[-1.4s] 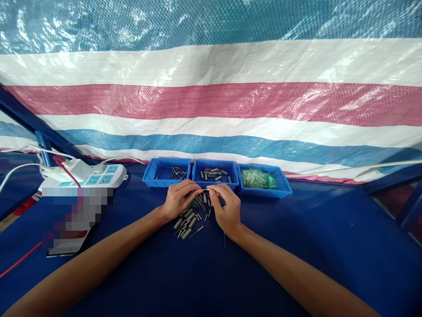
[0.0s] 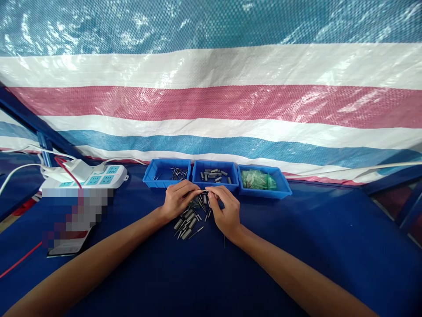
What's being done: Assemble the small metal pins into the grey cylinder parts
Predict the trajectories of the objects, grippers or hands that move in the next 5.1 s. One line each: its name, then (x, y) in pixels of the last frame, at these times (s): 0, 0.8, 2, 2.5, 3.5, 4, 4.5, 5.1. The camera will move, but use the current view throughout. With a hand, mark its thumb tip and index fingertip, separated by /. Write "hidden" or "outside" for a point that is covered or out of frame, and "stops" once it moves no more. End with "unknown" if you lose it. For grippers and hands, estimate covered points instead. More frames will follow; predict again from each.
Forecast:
left hand: (200, 193)/(201, 190) (198, 190)/(200, 191) (198, 189)/(199, 188) (199, 189)/(200, 188) (199, 188)/(200, 189) (199, 189)/(199, 191) (198, 191)/(197, 188) (193, 190)/(189, 191)
right hand: (212, 194)/(205, 189) (211, 194)/(206, 197) (207, 197)/(204, 204) stops

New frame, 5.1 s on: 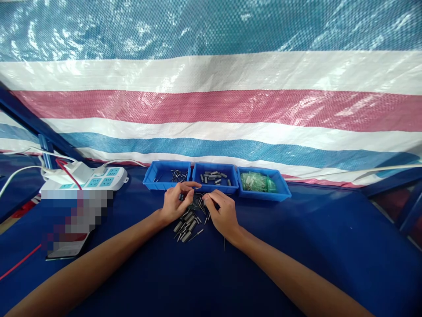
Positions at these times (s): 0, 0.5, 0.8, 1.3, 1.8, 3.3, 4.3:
left hand: (193, 192)/(189, 193) (194, 190)/(200, 186) (196, 193)/(197, 188) (197, 192)/(199, 187) (198, 195)/(194, 196) (181, 167)/(184, 166) (192, 189)/(195, 187)
right hand: (207, 195)/(203, 203) (210, 196)/(203, 194) (208, 197)/(201, 191) (207, 198)/(204, 203) (202, 204)/(201, 211) (203, 201)/(205, 212) (211, 191)/(221, 204)

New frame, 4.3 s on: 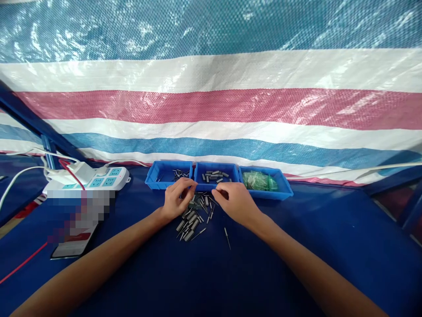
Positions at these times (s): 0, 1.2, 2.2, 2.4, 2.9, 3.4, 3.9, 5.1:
left hand: (194, 188)/(196, 186) (200, 191)/(201, 190) (200, 192)/(203, 186) (201, 194)/(204, 186) (198, 191)/(204, 186) (200, 193)/(204, 191) (205, 199)/(205, 194) (207, 207)/(203, 197)
right hand: (213, 190)/(223, 203) (211, 191)/(208, 191) (203, 199)/(208, 211) (202, 202)/(208, 213) (205, 199)/(207, 208) (214, 189)/(211, 187) (214, 191)/(211, 192) (212, 192)/(210, 198)

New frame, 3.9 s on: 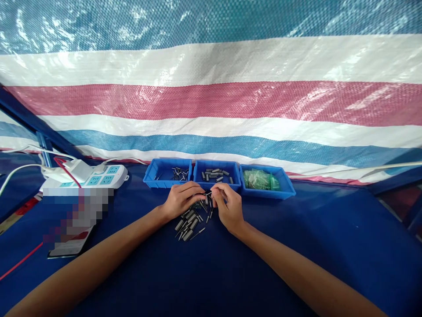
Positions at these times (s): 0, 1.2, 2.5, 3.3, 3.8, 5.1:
left hand: (204, 199)/(205, 193) (206, 207)/(203, 196) (197, 194)/(204, 188) (198, 192)/(204, 182) (199, 193)/(206, 184) (195, 192)/(193, 191)
right hand: (215, 190)/(211, 192) (212, 191)/(210, 198) (207, 195)/(211, 208) (208, 196)/(206, 205) (210, 193)/(207, 201) (208, 195)/(203, 200)

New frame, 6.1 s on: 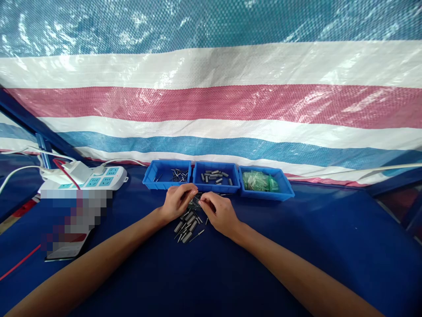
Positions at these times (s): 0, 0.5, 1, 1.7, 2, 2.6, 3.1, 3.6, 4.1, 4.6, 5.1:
small metal pin: (199, 198) (200, 193) (195, 189) (187, 173) hidden hidden hidden hidden hidden hidden hidden
left hand: (195, 192)/(196, 188) (198, 194)/(197, 190) (191, 189)/(196, 187) (185, 171)/(189, 167) (185, 164)/(187, 162) (183, 165)/(186, 164) (192, 189)/(197, 185) stops
right hand: (202, 201)/(201, 203) (206, 198)/(203, 199) (202, 203)/(199, 205) (202, 202)/(200, 205) (202, 202)/(200, 204) (203, 201)/(201, 204) (206, 202)/(203, 202) (205, 204)/(203, 198) (208, 205)/(203, 198) (206, 203)/(203, 197) (205, 200)/(204, 188)

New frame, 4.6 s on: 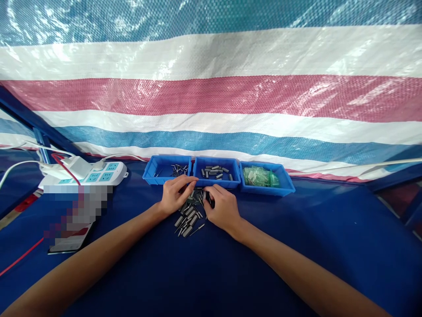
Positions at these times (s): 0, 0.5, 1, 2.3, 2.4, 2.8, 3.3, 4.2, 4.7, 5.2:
grey cylinder part: (205, 195) (205, 190) (207, 188) (210, 188) (208, 188) (205, 191) (202, 195) (204, 188) (203, 191) (202, 191)
left hand: (194, 184)/(199, 180) (194, 184)/(198, 180) (196, 186)/(201, 183) (196, 186)/(200, 183) (196, 186)/(200, 183) (197, 190)/(202, 184) (198, 191)/(200, 191) (201, 194)/(203, 185) (200, 192)/(200, 192) (198, 191)/(200, 193)
right hand: (206, 199)/(204, 192) (205, 196)/(204, 183) (208, 193)/(205, 181) (212, 190)/(206, 186) (213, 191)/(204, 186) (210, 191)/(208, 200) (207, 193)/(211, 206) (208, 191)/(207, 198) (206, 194)/(201, 189) (206, 195)/(200, 189)

